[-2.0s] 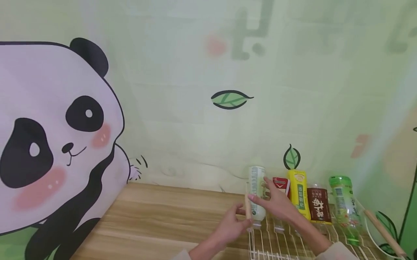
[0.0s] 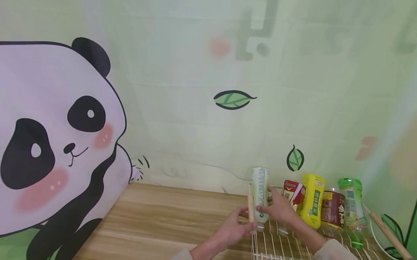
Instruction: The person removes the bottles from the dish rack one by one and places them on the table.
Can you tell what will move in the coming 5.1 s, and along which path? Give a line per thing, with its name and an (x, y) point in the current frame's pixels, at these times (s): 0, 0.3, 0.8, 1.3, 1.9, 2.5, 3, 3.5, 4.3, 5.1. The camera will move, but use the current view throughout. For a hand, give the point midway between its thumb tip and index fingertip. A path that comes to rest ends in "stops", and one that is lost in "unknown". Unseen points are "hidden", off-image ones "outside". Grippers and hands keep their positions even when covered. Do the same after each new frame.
white and pale green bottle: (261, 196) (261, 196) (263, 193) (259, 182) (245, 196) (241, 202) (238, 202) (213, 189) (145, 184) (139, 188)
left hand: (248, 210) (248, 209) (246, 206) (238, 175) (236, 188) (234, 197) (228, 196) (204, 186) (149, 179) (143, 184)
right hand: (255, 190) (255, 190) (257, 189) (257, 183) (243, 194) (239, 198) (239, 197) (264, 182) (289, 188) (278, 189)

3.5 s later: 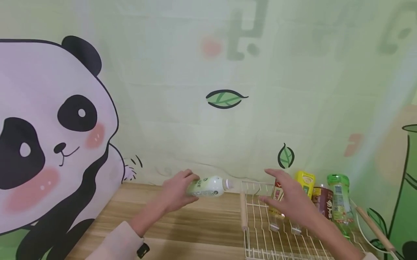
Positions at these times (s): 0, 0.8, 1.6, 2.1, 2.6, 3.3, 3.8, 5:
white and pale green bottle: (206, 187) (139, 183) (132, 188) stops
red and gold labeled bottle: (278, 198) (279, 199) (275, 198) (275, 198) (275, 193) (269, 179) (252, 189) (238, 198)
left hand: (198, 185) (142, 178) (137, 184) (136, 184) (132, 178) (195, 172) (238, 180) (231, 192)
right hand: (255, 179) (280, 185) (270, 186) (269, 190) (271, 186) (266, 174) (246, 183) (238, 193)

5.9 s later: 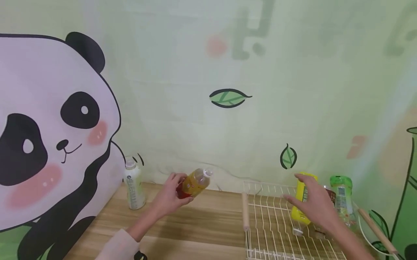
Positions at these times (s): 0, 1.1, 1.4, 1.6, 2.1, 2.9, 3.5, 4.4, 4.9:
red and gold labeled bottle: (194, 184) (160, 194) (159, 194) stops
yellow labeled bottle: (302, 199) (302, 199) (298, 198) (294, 196) (295, 196) (293, 196) (287, 194) (255, 193) (250, 205)
left hand: (191, 184) (159, 190) (159, 190) (159, 191) (157, 189) (155, 192) (157, 200) (234, 182) (240, 194)
right hand: (280, 180) (293, 187) (291, 187) (289, 189) (289, 192) (286, 192) (282, 191) (256, 190) (246, 198)

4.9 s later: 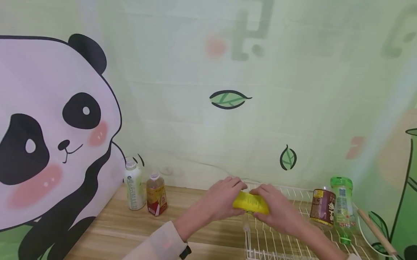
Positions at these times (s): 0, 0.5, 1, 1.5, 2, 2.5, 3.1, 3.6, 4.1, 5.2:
yellow labeled bottle: (249, 202) (247, 202) (240, 196) (209, 182) (195, 188) (188, 192) (182, 195) (180, 193) stops
dark brown labeled bottle: (323, 208) (323, 208) (323, 208) (323, 208) (323, 205) (322, 205) (316, 203) (317, 204) (317, 202) (295, 182)
left hand: (240, 194) (238, 197) (229, 193) (203, 181) (190, 187) (183, 191) (180, 193) (177, 193) (175, 195) (175, 201)
right hand: (246, 198) (243, 198) (245, 193) (282, 180) (309, 189) (312, 196) (309, 197) (306, 204) (305, 203) (285, 182)

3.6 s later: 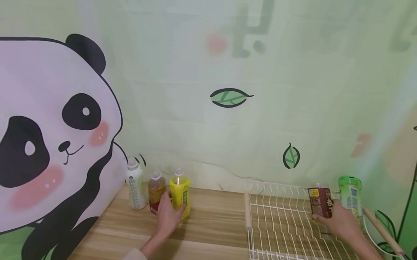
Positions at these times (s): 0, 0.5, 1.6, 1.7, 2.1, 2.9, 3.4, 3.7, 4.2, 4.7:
dark brown labeled bottle: (321, 204) (321, 203) (297, 184) (295, 183) (283, 181) (260, 196) (255, 198) (254, 199) (246, 200) (216, 198)
left hand: (179, 193) (177, 194) (177, 201) (181, 196) (212, 181) (248, 185) (244, 191) (243, 193) (238, 194) (213, 194)
right hand: (310, 203) (309, 202) (288, 181) (286, 181) (276, 180) (253, 194) (249, 194) (247, 195) (250, 193) (288, 183)

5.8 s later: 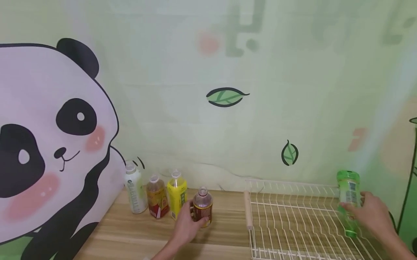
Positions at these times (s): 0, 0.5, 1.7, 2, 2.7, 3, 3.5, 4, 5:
bright green bottle: (349, 200) (347, 200) (318, 182) (299, 178) (268, 185) (265, 194) (262, 199) (259, 195) (237, 200)
left hand: (200, 202) (196, 202) (195, 197) (195, 189) (243, 184) (249, 185) (246, 192) (243, 189) (231, 197)
right hand: (338, 191) (336, 196) (310, 185) (293, 181) (268, 186) (262, 191) (259, 194) (258, 191) unknown

